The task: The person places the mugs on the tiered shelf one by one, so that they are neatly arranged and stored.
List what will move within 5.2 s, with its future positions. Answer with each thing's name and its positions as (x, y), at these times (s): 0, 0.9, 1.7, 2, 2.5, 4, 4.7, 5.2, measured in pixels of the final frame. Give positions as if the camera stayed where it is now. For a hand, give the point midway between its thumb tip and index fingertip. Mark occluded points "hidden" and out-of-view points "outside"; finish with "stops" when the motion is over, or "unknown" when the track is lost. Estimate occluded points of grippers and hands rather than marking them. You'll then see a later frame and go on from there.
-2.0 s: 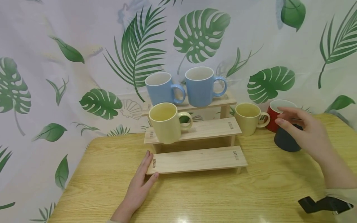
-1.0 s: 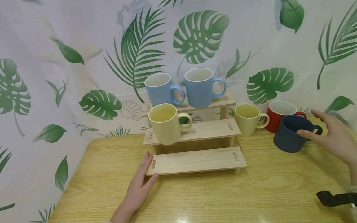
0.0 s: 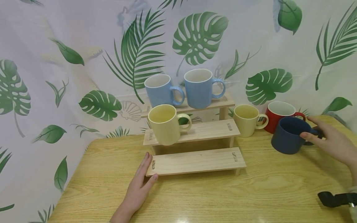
dark blue mug: (291, 136) (290, 136) (288, 136) (286, 138) (277, 131) (232, 123) (211, 120) (208, 119)
right hand: (298, 123) (295, 124) (296, 125) (294, 125) (287, 119) (243, 109) (222, 106) (219, 105)

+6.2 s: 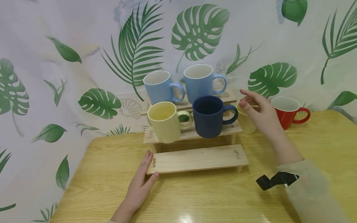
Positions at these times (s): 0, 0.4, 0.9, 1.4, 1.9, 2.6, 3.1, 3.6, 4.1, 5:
pale yellow mug: (246, 118) (246, 118) (246, 118) (248, 117) (248, 118) (248, 119) (248, 119) (249, 119) (255, 119) (264, 133)
right hand: (240, 98) (247, 100) (252, 105) (255, 105) (252, 108) (252, 109) (252, 109) (255, 108) (263, 108) (275, 120)

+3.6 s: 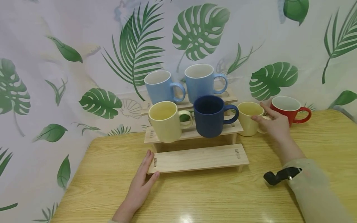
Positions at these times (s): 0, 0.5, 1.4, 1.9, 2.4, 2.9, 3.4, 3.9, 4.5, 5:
pale yellow mug: (250, 119) (256, 119) (265, 132) (258, 140) (227, 151) (203, 157) (189, 157) (180, 158) (173, 156) (173, 156)
right hand: (256, 108) (264, 108) (276, 120) (271, 126) (238, 135) (215, 140) (202, 141) (193, 142) (187, 142) (186, 142)

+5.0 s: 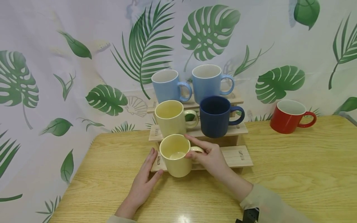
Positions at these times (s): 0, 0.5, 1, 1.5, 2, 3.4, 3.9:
right hand: (191, 142) (191, 142) (200, 150) (218, 156) (239, 145) (295, 107) (288, 110)

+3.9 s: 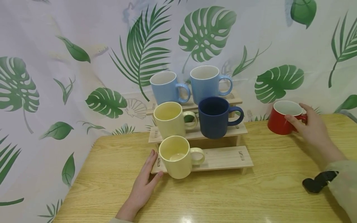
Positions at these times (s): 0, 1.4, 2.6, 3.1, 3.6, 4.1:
red mug with white interior: (285, 118) (272, 133) (239, 152) (227, 152) (225, 151) hidden
right hand: (288, 110) (279, 123) (249, 138) (237, 139) (235, 138) unknown

